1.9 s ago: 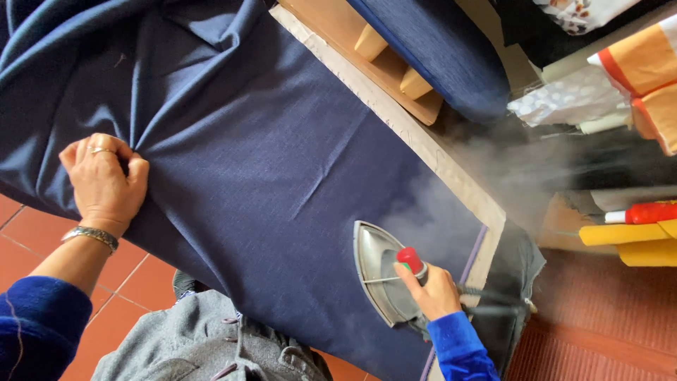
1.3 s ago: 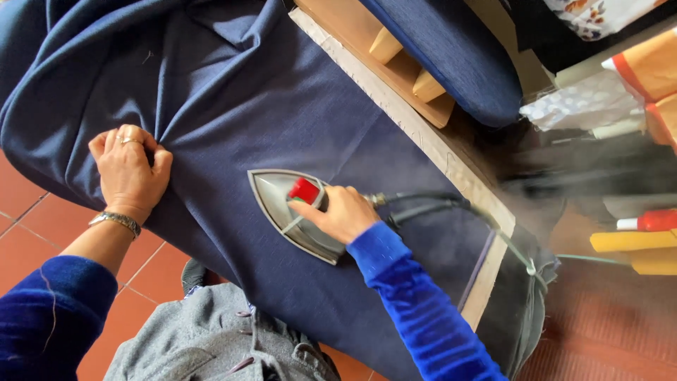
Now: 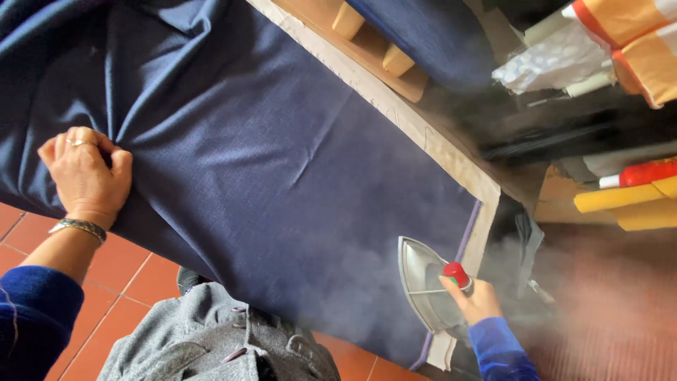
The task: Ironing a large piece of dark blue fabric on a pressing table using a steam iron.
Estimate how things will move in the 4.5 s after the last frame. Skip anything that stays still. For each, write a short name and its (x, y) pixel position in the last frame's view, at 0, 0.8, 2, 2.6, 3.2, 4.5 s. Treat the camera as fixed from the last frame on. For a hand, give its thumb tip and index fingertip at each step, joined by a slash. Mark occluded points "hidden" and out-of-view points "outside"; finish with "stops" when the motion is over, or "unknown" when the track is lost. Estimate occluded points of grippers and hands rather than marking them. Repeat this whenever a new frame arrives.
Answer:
steam iron with red knob: (436, 286) (302, 177) (453, 252) (439, 236) (342, 162) (477, 223)
large dark blue fabric: (227, 159) (194, 157) (227, 163) (223, 151) (213, 157) (221, 167)
left hand: (114, 152)/(106, 152) (118, 153)/(112, 154) (113, 156)/(106, 158) (112, 157)/(106, 160) (112, 161)/(107, 164) (106, 167)/(98, 168)
right hand: (443, 280)/(458, 300) (293, 155)/(325, 175) (459, 242)/(478, 263) (446, 226)/(463, 244) (341, 142)/(368, 162) (484, 211)/(495, 228)

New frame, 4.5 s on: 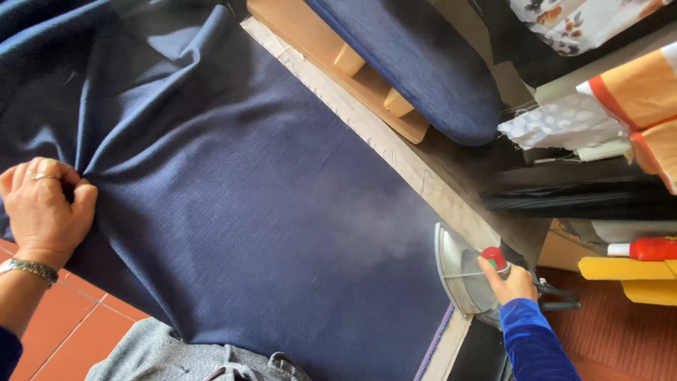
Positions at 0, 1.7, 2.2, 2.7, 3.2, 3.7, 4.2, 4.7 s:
steam iron with red knob: (472, 272) (348, 175) (454, 267) (452, 263) (361, 185) (318, 157) (362, 279) (465, 238)
large dark blue fabric: (206, 190) hidden hidden hidden (200, 177) (202, 183) (210, 184) (217, 186)
right hand: (480, 260)/(491, 279) (354, 147)/(377, 163) (466, 248)/(481, 267) (461, 254)/(485, 276) (363, 162)/(392, 185) (318, 121)/(344, 144) (368, 268)/(387, 290) (481, 214)/(496, 239)

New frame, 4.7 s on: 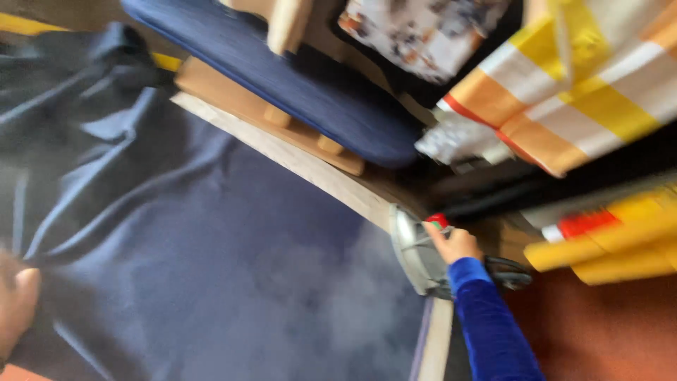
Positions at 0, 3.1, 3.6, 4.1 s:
steam iron with red knob: (423, 252) (436, 203) stops
large dark blue fabric: (180, 249) (266, 280) (265, 260) (248, 270)
right hand: (427, 226)/(450, 246) outside (576, 312)/(583, 316) (479, 293)/(483, 296)

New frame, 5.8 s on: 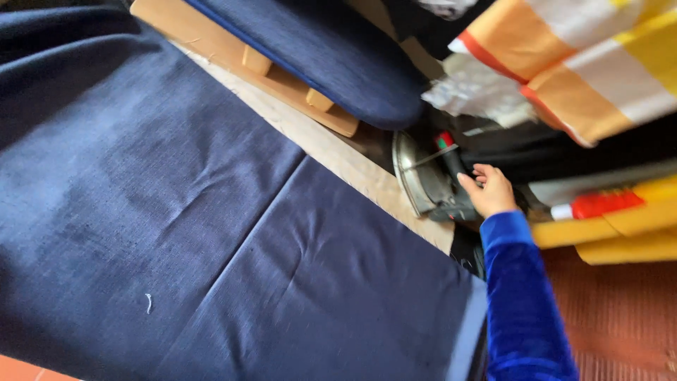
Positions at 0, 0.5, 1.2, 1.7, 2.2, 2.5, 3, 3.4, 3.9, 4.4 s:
steam iron with red knob: (432, 178) (434, 193) (369, 360) (265, 351) (88, 310) (209, 356) (362, 376) (288, 337) (131, 251) (186, 290)
large dark blue fabric: hidden hidden (182, 239) (150, 227) (182, 206) (169, 222) (157, 228) (144, 226) (98, 225) (149, 225)
right hand: (461, 177)/(474, 170) (436, 169)/(441, 188) (375, 360)/(390, 370) (261, 353)/(294, 365) (31, 316)/(126, 300) (196, 367)/(246, 361) (365, 376)/outside (287, 331)/(313, 356) (98, 232)/(168, 244) (164, 287)/(221, 282)

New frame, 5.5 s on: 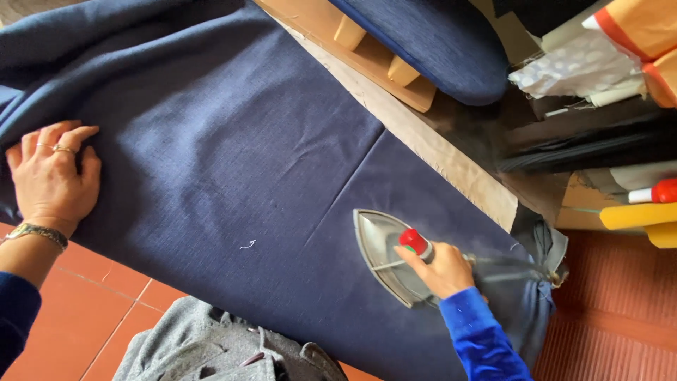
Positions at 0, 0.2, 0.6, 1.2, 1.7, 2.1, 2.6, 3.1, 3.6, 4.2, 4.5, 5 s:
steam iron with red knob: (396, 257) (367, 233) (346, 174) (299, 228) (303, 153) (347, 252) (467, 280) (415, 242) (365, 194) (339, 162) (336, 185) (329, 225)
large dark blue fabric: (254, 185) (251, 186) (241, 184) (222, 179) (221, 182) (238, 185) (252, 192) (248, 189) (241, 189) (223, 188) (214, 184) (202, 189)
left hand: (88, 151)/(95, 132) (89, 151)/(94, 133) (84, 152)/(87, 133) (85, 154)/(88, 135) (83, 157)/(86, 138) (83, 158)/(85, 136) (82, 154)/(86, 134) (83, 156)/(85, 136) (81, 157)/(85, 138) (81, 158)/(81, 139) stops
right hand: (399, 249)/(422, 271) (365, 222)/(393, 245) (337, 147)/(363, 173) (292, 224)/(332, 228) (285, 116)/(324, 142) (344, 252)/(376, 258) (472, 271)/(488, 290) (420, 241)/(445, 250) (378, 188)/(390, 194) (351, 156)/(357, 157) (349, 183)/(360, 179) (345, 228)/(352, 236)

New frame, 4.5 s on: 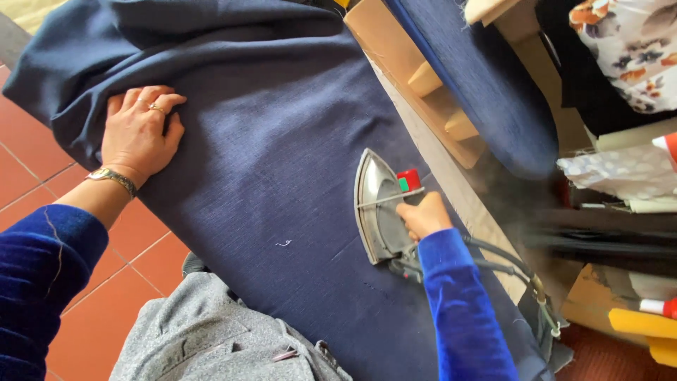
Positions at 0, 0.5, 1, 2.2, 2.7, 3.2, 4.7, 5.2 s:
steam iron with red knob: (388, 207) (369, 243) (361, 213) (334, 244) (390, 166) (362, 224) (453, 323) (456, 339)
large dark blue fabric: (275, 175) (264, 176) (263, 175) (259, 172) (266, 174) (275, 181) hidden hidden
right hand: (401, 210)/(412, 209) (384, 250)/(388, 259) (382, 210)/(386, 212) (351, 249)/(360, 246) (403, 160)/(412, 166) (378, 225)/(385, 225) (469, 337)/(480, 335) (474, 350)/(478, 355)

